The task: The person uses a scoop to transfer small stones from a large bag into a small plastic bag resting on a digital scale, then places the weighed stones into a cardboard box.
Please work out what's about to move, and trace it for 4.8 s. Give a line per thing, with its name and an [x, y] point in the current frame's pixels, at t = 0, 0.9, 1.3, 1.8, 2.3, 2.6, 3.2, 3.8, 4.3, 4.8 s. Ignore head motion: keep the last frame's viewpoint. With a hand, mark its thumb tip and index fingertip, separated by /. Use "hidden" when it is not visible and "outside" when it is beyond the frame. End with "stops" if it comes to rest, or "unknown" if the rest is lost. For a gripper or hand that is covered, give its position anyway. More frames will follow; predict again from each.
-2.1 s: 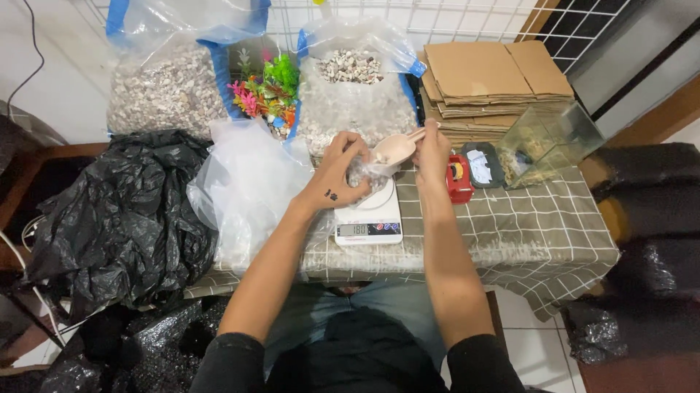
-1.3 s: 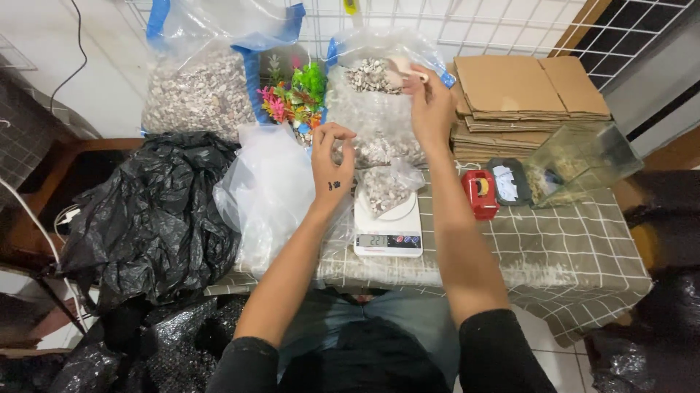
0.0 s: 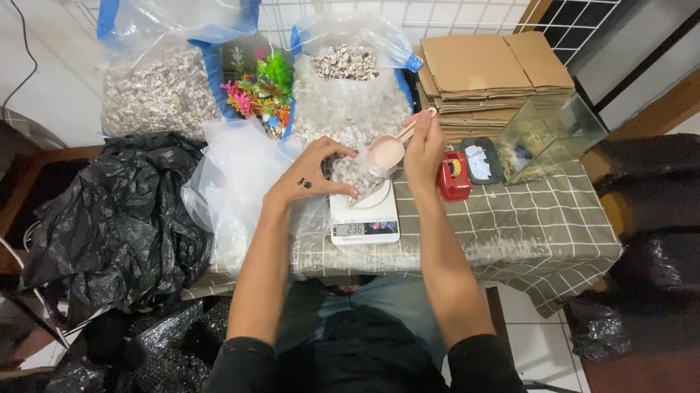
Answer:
pale pink plastic scoop: [392, 147] [392, 141] [402, 138] [382, 53] [428, 120] [417, 130] [393, 147] [393, 142] [394, 146] [405, 114]
left hand: [359, 196]/[355, 157] [362, 173]/[369, 148] [351, 148]/[357, 148] [329, 132]/[338, 131] [341, 140]/[345, 140] [349, 160]/[341, 160] [362, 197]/[350, 160] [360, 183]/[365, 132] [364, 170]/[370, 162] [346, 141]/[352, 141]
right hand: [426, 111]/[407, 128] [423, 115]/[405, 130] [446, 115]/[429, 129] [387, 65]/[385, 53] [483, 119]/[464, 116] [472, 117]/[452, 119] [425, 113]/[411, 126] [419, 116]/[405, 126] [426, 120]/[411, 130] [455, 100]/[440, 104]

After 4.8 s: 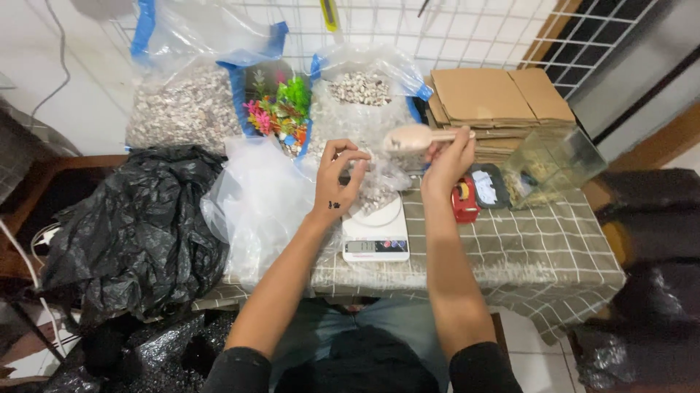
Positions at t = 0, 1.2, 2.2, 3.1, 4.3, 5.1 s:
pale pink plastic scoop: [417, 138] [414, 165] [408, 171] [397, 86] [409, 168] [427, 161]
left hand: [363, 160]/[368, 160] [379, 192]/[372, 147] [374, 200]/[396, 164] [350, 164]/[359, 160] [391, 212]/[390, 163] [348, 158]/[351, 145]
right hand: [465, 126]/[450, 129] [462, 138]/[442, 136] [441, 143]/[426, 148] [429, 83]/[415, 81] [448, 137]/[432, 134] [476, 147]/[461, 145]

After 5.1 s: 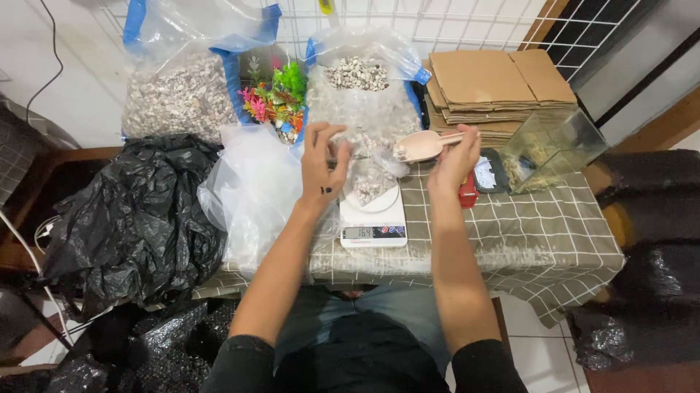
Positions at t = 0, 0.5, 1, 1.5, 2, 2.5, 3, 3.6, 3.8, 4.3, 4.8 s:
pale pink plastic scoop: [424, 145] [390, 63] [439, 128] [389, 154] [410, 151] [419, 147] [385, 76] [417, 146] [406, 148] [410, 151] [419, 147]
left hand: [343, 141]/[346, 129] [329, 135]/[331, 124] [330, 134]/[333, 124] [359, 163]/[365, 156] [364, 159]/[366, 161] [347, 143]/[355, 145] [343, 143]/[350, 139] [347, 147]/[358, 137] [362, 165]/[373, 145] [359, 158]/[373, 136] [351, 146]/[362, 132]
right hand: [474, 129]/[459, 127] [415, 58]/[403, 55] [496, 123]/[485, 113] [414, 120]/[404, 125] [448, 123]/[437, 125] [464, 123]/[451, 124] [413, 69]/[404, 69] [464, 112]/[448, 110] [447, 109]/[430, 108] [451, 116]/[430, 118] [469, 118]/[446, 118]

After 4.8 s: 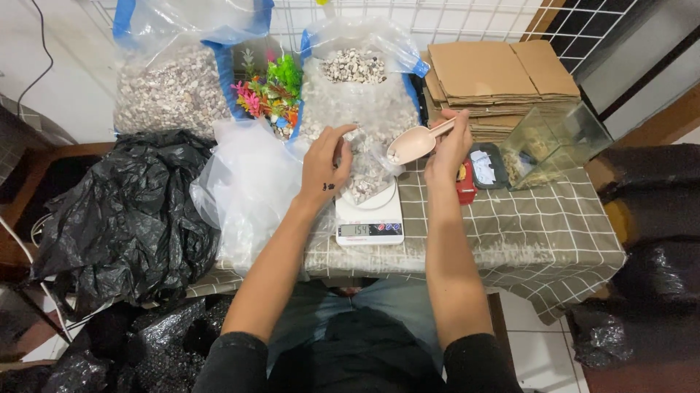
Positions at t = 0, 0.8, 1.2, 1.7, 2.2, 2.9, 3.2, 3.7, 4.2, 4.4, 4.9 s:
pale pink plastic scoop: [417, 142] [420, 124] [401, 58] [419, 133] [390, 153] [419, 142] [421, 139] [388, 59] [365, 66] [348, 34] [344, 7]
left hand: [346, 141]/[357, 128] [340, 119]/[351, 114] [326, 84]/[340, 83] [355, 158]/[357, 148] [375, 195]/[367, 148] [338, 145]/[345, 146] [342, 146]/[347, 149] [342, 142]/[348, 131] [357, 71]/[357, 40] [334, 32]/[339, 19] outside
right hand: [468, 112]/[445, 113] [478, 101]/[458, 100] [422, 51]/[413, 47] [476, 102]/[458, 98] [417, 109]/[402, 113] [469, 110]/[451, 109] [472, 109]/[457, 108] [400, 41]/[390, 44] [391, 4]/outside [366, 1]/outside outside

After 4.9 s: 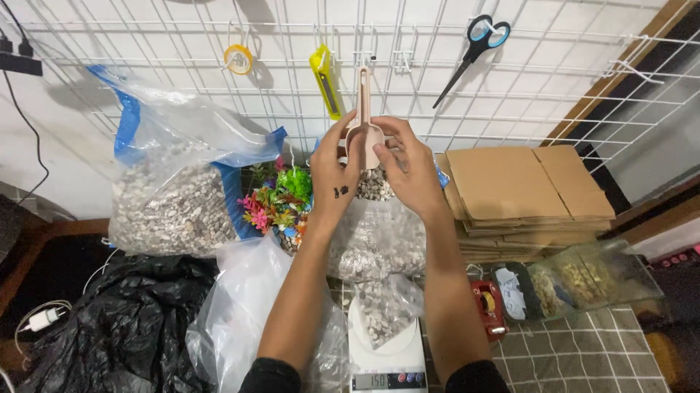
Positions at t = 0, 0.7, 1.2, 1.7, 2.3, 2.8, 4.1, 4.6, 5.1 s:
small clear plastic bag of stones: [386, 309] [386, 309] [386, 309] [386, 309] [386, 294] [385, 257] [390, 273] [386, 269] [397, 284]
left hand: [355, 132]/[355, 111] [351, 131]/[350, 118] [439, 170]/[450, 158] [391, 292]/[398, 281] [387, 270]/[396, 266] [359, 245]/[359, 227] [390, 263]/[391, 245] [377, 254]/[381, 243] [404, 277]/[393, 234]
right hand: [380, 144]/[375, 118] [381, 143]/[378, 110] [425, 186]/[422, 165] [438, 245]/[428, 241] [450, 248]/[424, 239] [407, 256]/[411, 252] [407, 275]/[400, 263] [428, 260]/[430, 238] [421, 252]/[427, 232]

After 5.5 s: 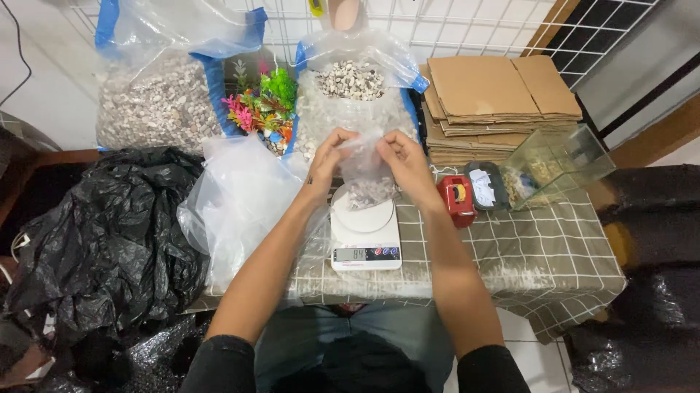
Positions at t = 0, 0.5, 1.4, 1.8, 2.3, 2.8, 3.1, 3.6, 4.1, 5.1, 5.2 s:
small clear plastic bag of stones: [366, 175] [370, 185] [387, 175] [378, 170] [364, 198] [363, 197] [366, 195] [359, 174] [359, 180] [360, 178] [363, 175]
left hand: [347, 147]/[358, 138] [366, 158]/[370, 146] [379, 179]/[376, 159] [364, 151]/[367, 149] [364, 168]/[371, 171] [366, 159]/[368, 171] [367, 158]/[369, 172] [339, 131]/[350, 145] [348, 136]/[355, 151] [342, 136]/[346, 149] [352, 141]/[355, 150]
right hand: [378, 143]/[375, 146] [369, 153]/[368, 155] [421, 129]/[418, 131] [434, 120]/[423, 122] [381, 160]/[377, 150] [384, 162]/[379, 147] [420, 135]/[424, 124] [404, 144]/[401, 115] [415, 143]/[416, 150] [414, 133]/[416, 128] [425, 131]/[426, 126]

